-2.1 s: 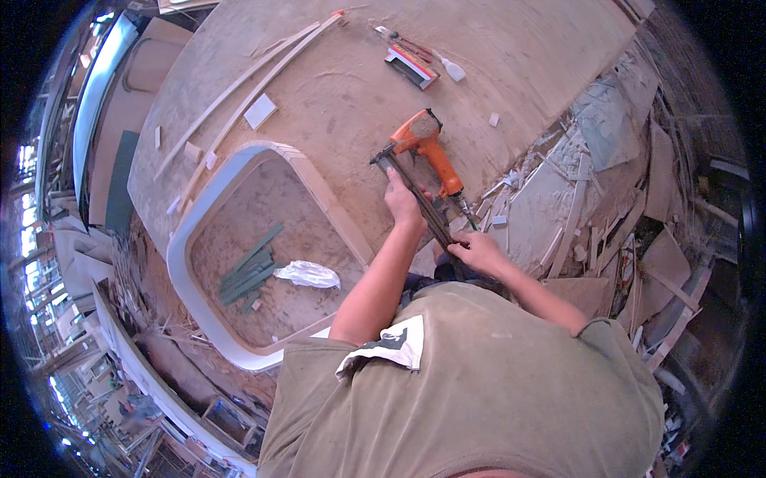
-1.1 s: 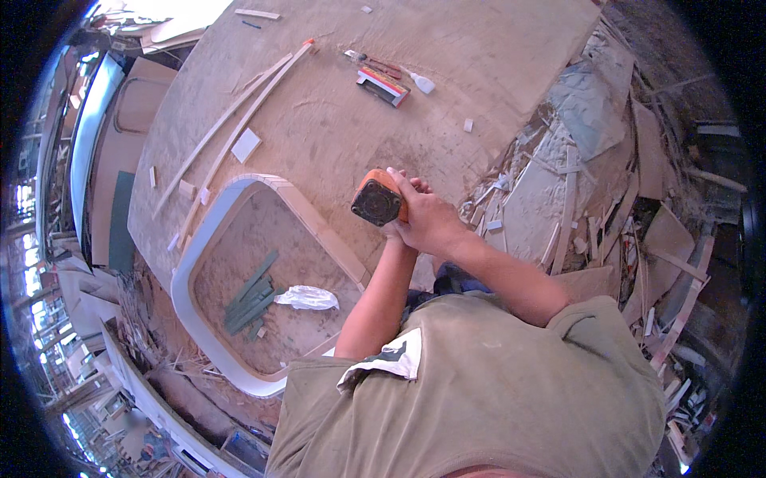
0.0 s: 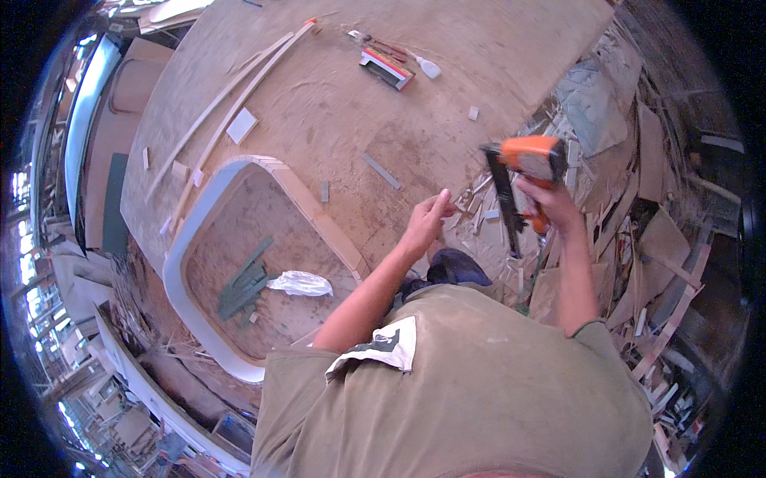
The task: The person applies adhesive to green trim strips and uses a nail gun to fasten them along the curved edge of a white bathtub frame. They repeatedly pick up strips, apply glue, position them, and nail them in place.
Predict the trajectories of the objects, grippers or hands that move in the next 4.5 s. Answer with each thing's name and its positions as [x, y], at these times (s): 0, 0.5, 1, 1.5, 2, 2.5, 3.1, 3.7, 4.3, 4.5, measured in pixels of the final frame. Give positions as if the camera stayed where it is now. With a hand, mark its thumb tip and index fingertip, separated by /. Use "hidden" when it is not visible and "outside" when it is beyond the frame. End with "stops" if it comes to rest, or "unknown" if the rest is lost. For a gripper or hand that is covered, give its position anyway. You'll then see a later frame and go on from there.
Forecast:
orange pneumatic nail gun: [527, 179] [372, 184] [370, 183] [379, 175] [381, 175] [383, 174] [384, 175] [381, 174] [385, 178] [386, 178]
long gray strip of nails: [382, 171] [384, 175] [387, 180] [390, 185] [371, 205] hidden hidden hidden hidden hidden
left hand: [443, 192]/[452, 199] [345, 212]/[375, 210] [350, 223]/[382, 218] [361, 208]/[390, 202] [362, 209]/[383, 191] [361, 209]/[380, 192] [366, 208]/[385, 191] [375, 209]/[388, 198] [377, 208]/[387, 205] [376, 207]/[387, 204]
right hand: [517, 180]/[519, 179] [388, 159]/[372, 161] [390, 153]/[393, 152] [392, 174]/[389, 167] [380, 207]/[380, 201] [371, 201]/[374, 195] [366, 204]/[369, 201] [387, 199]/[373, 188] [471, 272]/[450, 271] [460, 267]/[445, 266]

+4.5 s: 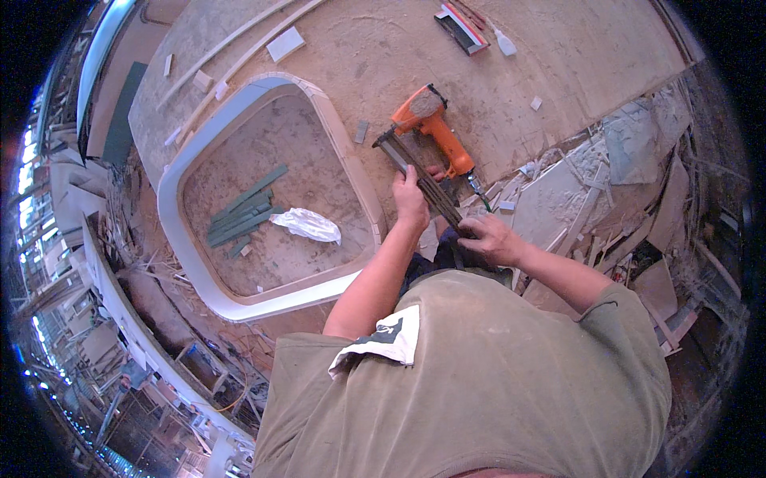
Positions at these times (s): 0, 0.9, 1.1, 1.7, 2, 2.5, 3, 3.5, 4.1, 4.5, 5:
orange pneumatic nail gun: [426, 137] [429, 133] [438, 135] [478, 127] [474, 125] [465, 114] [478, 118] [486, 100] [498, 92] [455, 123] [455, 123]
left hand: [407, 164]/[419, 165] [403, 146]/[423, 153] [407, 138]/[424, 151] [441, 128]/[464, 143] [436, 126]/[459, 142] [430, 105]/[452, 134] [480, 130]/[470, 133] [433, 226]/[430, 219] [369, 296]/[370, 279] [271, 322]/[272, 318] [250, 310]/[251, 308]
right hand: [476, 249]/[462, 244] [459, 208]/[435, 189] [466, 215]/[447, 187] [488, 256]/[494, 210] [475, 256]/[484, 209] [497, 228]/[509, 190] [489, 138]/[496, 125] [490, 115]/[502, 105] [498, 102]/[520, 89] [434, 149]/[442, 134] [281, 207]/[273, 200]

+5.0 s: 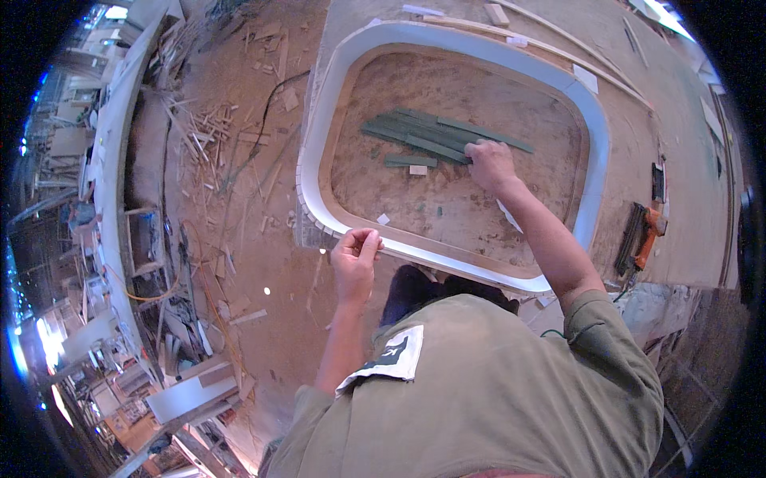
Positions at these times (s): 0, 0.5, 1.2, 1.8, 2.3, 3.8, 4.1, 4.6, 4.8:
white plastic glue bag: [507, 213] [507, 213] [515, 194] [490, 178] [412, 176] [487, 135] [500, 138] [449, 137] [401, 147]
green trim strip: [437, 139] [430, 122] hidden hidden [321, 212] [387, 205] [360, 195] [353, 195] [364, 182]
left hand: [373, 232]/[373, 231] [391, 180]/[390, 172] [316, 164]/[307, 167] [319, 196]/[313, 197] [315, 178]/[328, 170] [408, 189]/[411, 192] [375, 174]/[381, 176] [367, 176]/[374, 175] [378, 165]/[382, 150]
right hand: [474, 166]/[470, 154] [452, 153]/[454, 140] [513, 209]/[525, 187] [490, 173]/[485, 166] [411, 169]/[406, 166] [456, 151]/[454, 140] [503, 146]/[482, 166] [440, 142]/[434, 154] [402, 156]/[395, 171]

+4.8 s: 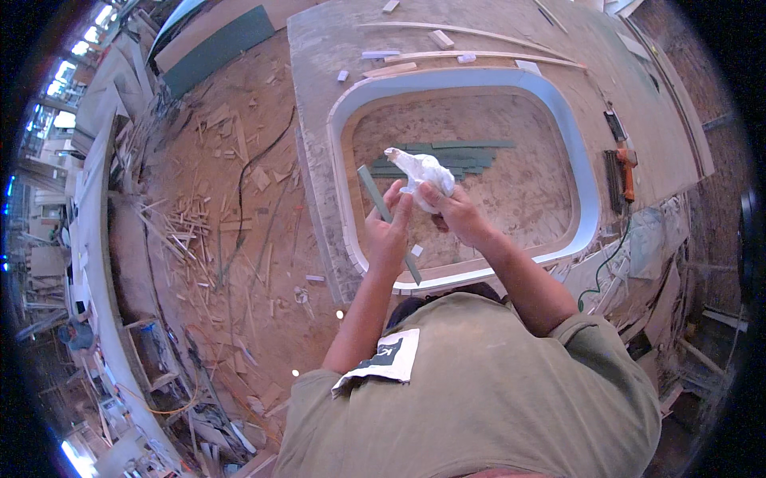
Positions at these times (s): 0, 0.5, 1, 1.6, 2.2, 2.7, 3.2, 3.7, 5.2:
white plastic glue bag: [425, 174] [417, 176] [395, 171] [398, 168] [390, 174] [463, 152] [482, 155] [454, 161] [458, 199]
green trim strip: [389, 222] [394, 214] [400, 218] [406, 217] [396, 216] [403, 223] [390, 222] [394, 227] [410, 231]
left hand: [406, 198]/[399, 186] [412, 196]/[415, 204] [409, 187]/[414, 187] [407, 181]/[417, 180] [417, 195]/[424, 195] [438, 215]/[426, 201] [421, 209]/[411, 198] [387, 196]/[401, 193] [406, 204]/[418, 202]
right hand: [427, 182]/[420, 200] [435, 179]/[411, 189] [414, 208]/[415, 174] [441, 210]/[435, 202] [436, 211]/[437, 191] [456, 166]/[451, 160] [503, 141]/[476, 162] [465, 151]/[455, 163] [459, 178]/[445, 172]

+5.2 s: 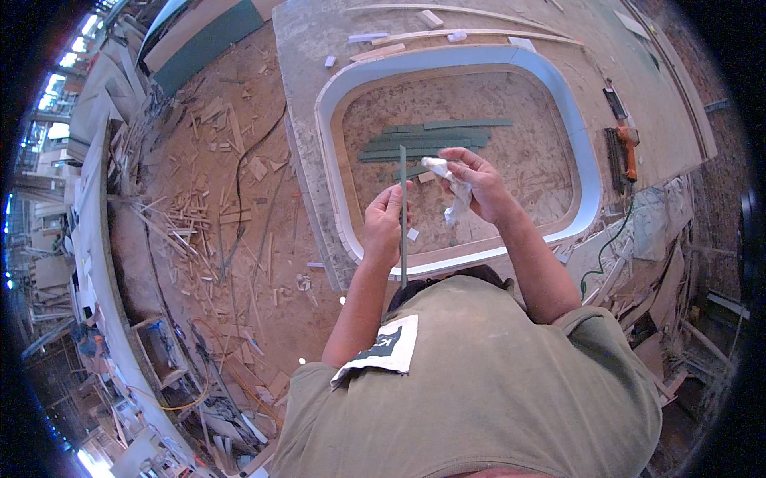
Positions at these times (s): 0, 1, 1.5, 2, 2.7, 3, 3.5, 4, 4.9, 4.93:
white plastic glue bag: [452, 180] [443, 156] [431, 164] [421, 181] [435, 223] [455, 225] [561, 186] [569, 189] stops
green trim strip: [403, 215] [415, 209] [411, 202] [407, 197] [409, 182] [418, 167] [493, 161] [512, 164] [507, 168] [507, 168]
left hand: [398, 187]/[411, 185] [410, 185]/[415, 177] [403, 179]/[408, 171] [395, 174]/[403, 166] [389, 158]/[399, 154] [392, 149]/[402, 144] [467, 146]/[478, 151] [489, 142]/[491, 159] [463, 126]/[461, 118] [464, 125]/[462, 117]
right hand: [452, 159]/[437, 154] [436, 153]/[432, 141] [430, 165]/[426, 153] [423, 188]/[418, 174] [433, 228]/[426, 218] [462, 229]/[456, 218] [564, 185]/[561, 178] [572, 186]/[568, 178] stops

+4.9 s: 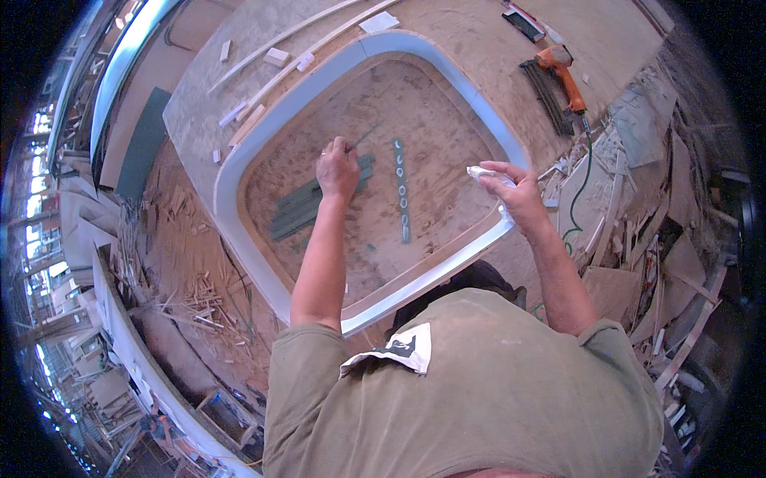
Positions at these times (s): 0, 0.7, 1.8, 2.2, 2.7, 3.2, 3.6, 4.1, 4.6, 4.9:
white plastic glue bag: [491, 178] [330, 209] [331, 244] [347, 254] [414, 204] [454, 169] [462, 190] stops
green trim strip: [402, 191] [402, 191] [402, 191] [402, 191] [402, 191] [402, 191] [402, 191] [404, 187] [319, 237] [318, 238]
green trim strip: [349, 148] [327, 253] [321, 240] [319, 224] [313, 202] [330, 227] [328, 230] [309, 239] [308, 246] [309, 246]
left hand: [354, 152]/[348, 145] [326, 239]/[331, 221] [317, 226]/[318, 208] [312, 211]/[313, 194] [300, 192]/[301, 178] [315, 223]/[320, 205] [317, 225]/[319, 207] [302, 229]/[306, 214] [305, 235]/[310, 220] [307, 237]/[310, 224]
right hand: [483, 181]/[481, 167] [338, 198]/[336, 181] [335, 237]/[333, 223] [354, 254]/[350, 243] [414, 205]/[415, 193] [454, 167]/[457, 148] [409, 224]/[426, 204] [411, 222]/[421, 214] [351, 275]/[355, 260] [353, 279]/[354, 264]

